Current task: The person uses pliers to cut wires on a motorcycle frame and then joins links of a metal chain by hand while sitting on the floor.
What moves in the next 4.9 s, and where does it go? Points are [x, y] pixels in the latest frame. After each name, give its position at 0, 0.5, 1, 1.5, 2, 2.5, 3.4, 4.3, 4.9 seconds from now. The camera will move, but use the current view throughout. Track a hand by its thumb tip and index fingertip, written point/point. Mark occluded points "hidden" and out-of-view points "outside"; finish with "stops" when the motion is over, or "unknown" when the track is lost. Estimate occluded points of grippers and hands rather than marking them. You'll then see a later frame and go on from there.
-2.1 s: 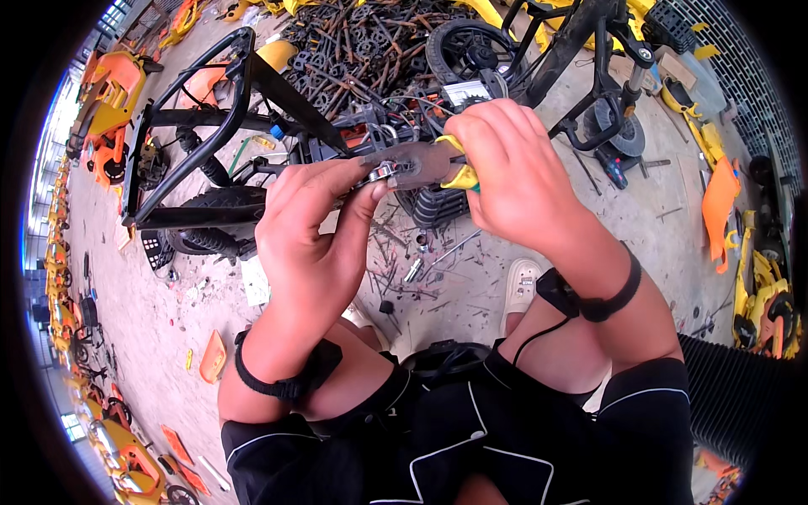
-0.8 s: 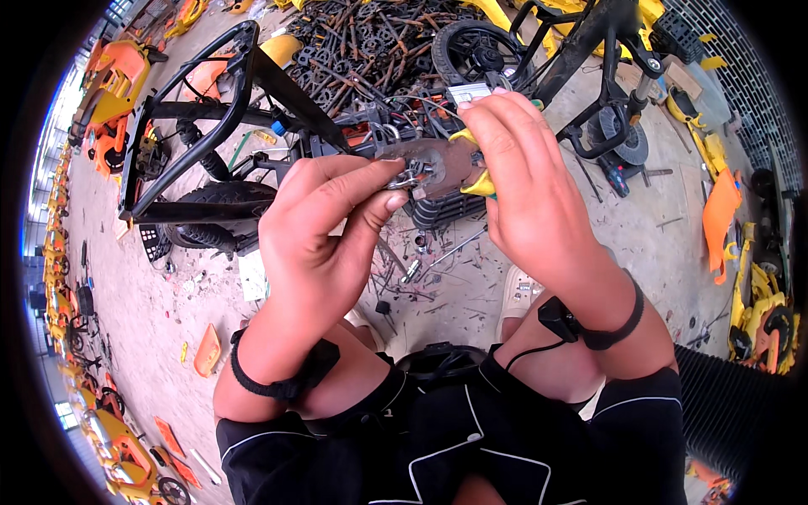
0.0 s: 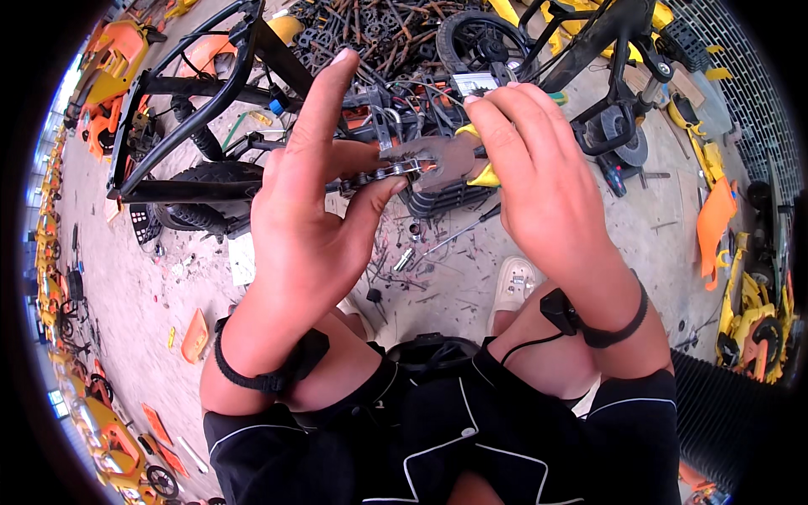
green and yellow pliers: [477, 157] [480, 154] [478, 154] [479, 156] [482, 158] [481, 143] [481, 164] [465, 166] [467, 171]
metal roller chain: [376, 174] [377, 177] [372, 174] [373, 174] [389, 177] [372, 174] [393, 210] [404, 158] [413, 158]
left hand: [377, 182]/[334, 62] [373, 184]/[328, 61] [372, 181]/[310, 62] [383, 182]/[303, 65] [403, 195]/[400, 177] [393, 188]/[390, 170] [405, 158]/[408, 129] [411, 177]/[407, 152] [413, 181]/[408, 151]
right hand: [512, 161]/[480, 105] [509, 157]/[478, 105] [501, 156]/[484, 114] [494, 156]/[485, 117] [501, 154]/[485, 125] [486, 162]/[473, 108] [465, 200]/[456, 140] [480, 198]/[448, 119] [471, 191]/[449, 138]

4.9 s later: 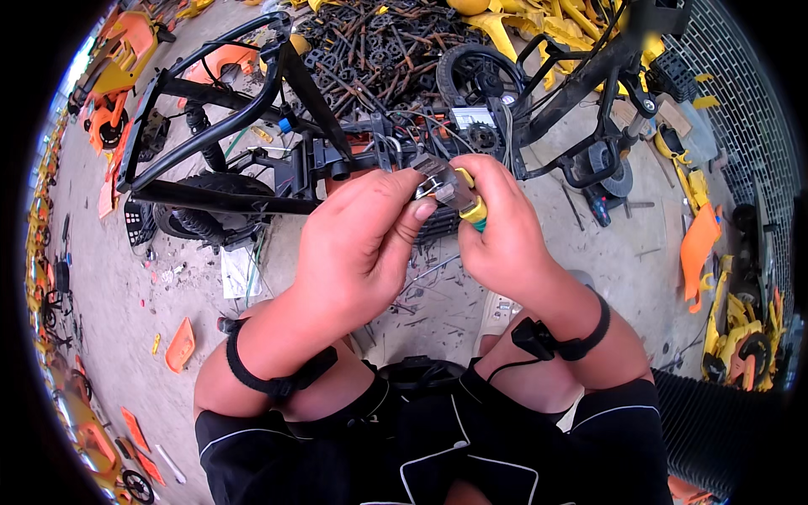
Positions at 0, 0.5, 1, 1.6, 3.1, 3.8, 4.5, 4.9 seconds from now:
green and yellow pliers: [468, 201] [460, 198] [481, 199] [493, 179] [424, 185] stops
metal roller chain: [428, 187] [425, 174] [413, 156] [449, 195] [428, 218] stops
left hand: [426, 207]/[424, 181] [424, 194]/[422, 183] [410, 160]/[418, 170] [437, 194]/[442, 204] [388, 186]/[394, 189] stops
right hand: [470, 219]/[455, 171] [457, 236]/[431, 187] [475, 220]/[454, 185] [477, 199]/[462, 186] [448, 203]/[437, 189] [454, 202]/[443, 189] stops

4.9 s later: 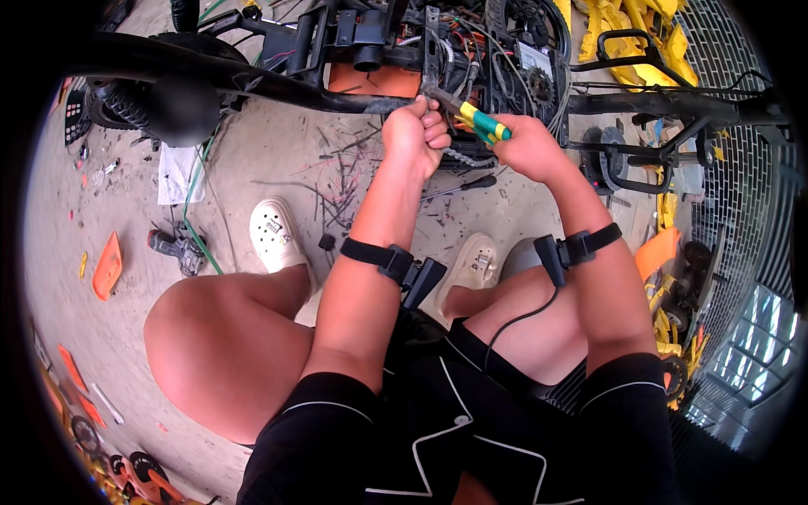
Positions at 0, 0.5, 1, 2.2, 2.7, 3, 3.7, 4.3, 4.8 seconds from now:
green and yellow pliers: [470, 114] [472, 110] [473, 103] [533, 112] [496, 110] [464, 65] [434, 54] stops
metal roller chain: [458, 156] [456, 156] hidden [460, 160] [467, 153] [460, 153] [416, 107] [406, 103] [412, 98]
right hand: [500, 144]/[483, 126] [501, 141]/[484, 119] [502, 138]/[485, 115] [538, 143]/[526, 124] [504, 145]/[499, 126] [448, 94]/[462, 83] [418, 87]/[452, 64] stops

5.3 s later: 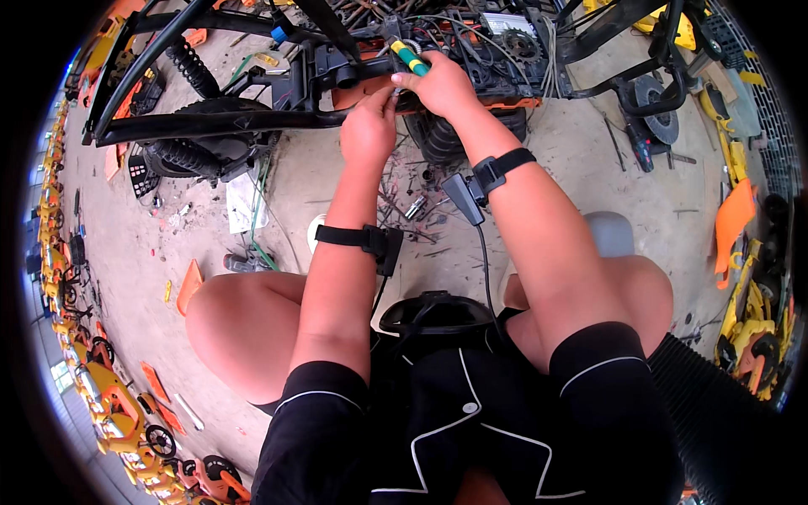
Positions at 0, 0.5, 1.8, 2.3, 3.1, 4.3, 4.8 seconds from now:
green and yellow pliers: [404, 52] [462, 73] [434, 92] [447, 73] [449, 97] [440, 106] [445, 82]
metal roller chain: [394, 98] [398, 204] [406, 205] hidden hidden hidden hidden
right hand: [397, 78]/[427, 60] [452, 95]/[452, 91] [451, 126]/[446, 113] [458, 115]/[455, 96] [465, 135]/[458, 121] [467, 137]/[463, 128] [456, 126]/[451, 114]

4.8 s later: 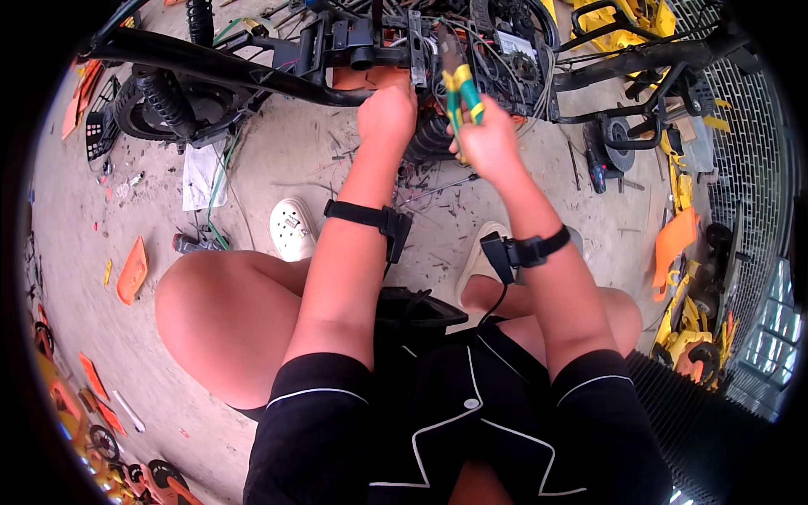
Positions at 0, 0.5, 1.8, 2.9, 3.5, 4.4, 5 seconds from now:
green and yellow pliers: [458, 86] [451, 92] [470, 82] [457, 91] [440, 89] [451, 83] [625, 121]
left hand: [411, 92]/[404, 92] [408, 89]/[401, 91] [412, 91]/[404, 93] [412, 91]/[403, 92] [411, 91]/[402, 95] [412, 91]/[406, 90] [432, 71]/[431, 70]
right hand: [460, 129]/[455, 117] [463, 126]/[456, 113] [464, 122]/[466, 107] [471, 125]/[466, 110] [455, 117]/[457, 107] [459, 114]/[455, 101] [623, 152]/[601, 121]

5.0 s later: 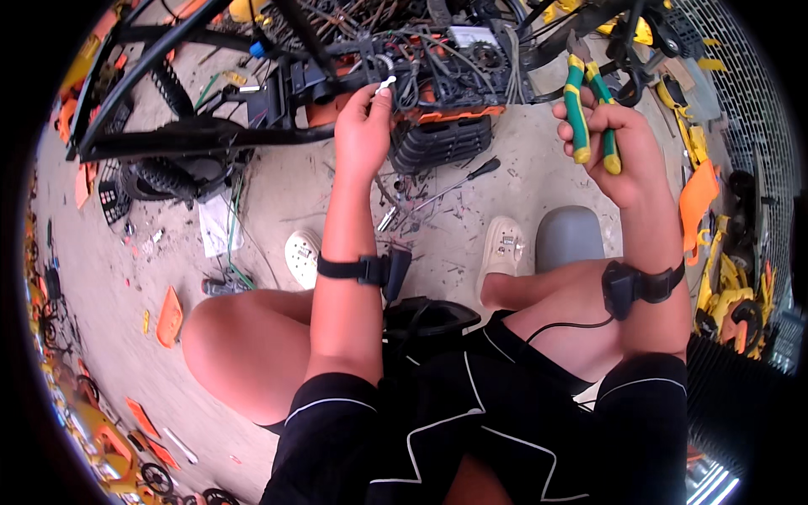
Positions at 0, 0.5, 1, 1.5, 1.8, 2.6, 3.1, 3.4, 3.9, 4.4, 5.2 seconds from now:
green and yellow pliers: [585, 86] [613, 73] [629, 75] [663, 77] [722, 88] [565, 96] [505, 55] [469, 45] [466, 58] [491, 78] [493, 77]
metal roller chain: [384, 189] [522, 63] [527, 215] [529, 49] [561, 148] [504, 8] [422, 62] [388, 65] [374, 71] [400, 51] [370, 93]
left hand: [385, 91]/[387, 88] [506, 64]/[545, 86] [531, 79]/[565, 93] [524, 55]/[544, 70] [592, 35]/[595, 43] [500, 17]/[496, 4] outside outside outside outside outside
right hand: [589, 121]/[561, 93] [617, 130]/[583, 82] [636, 130]/[601, 75] [679, 165]/[633, 49] [725, 199]/[687, 49] [587, 173]/[594, 46] [540, 116]/outside [511, 109]/outside [508, 128]/[482, 3] [542, 147]/[518, 22] [505, 122]/[486, 93]

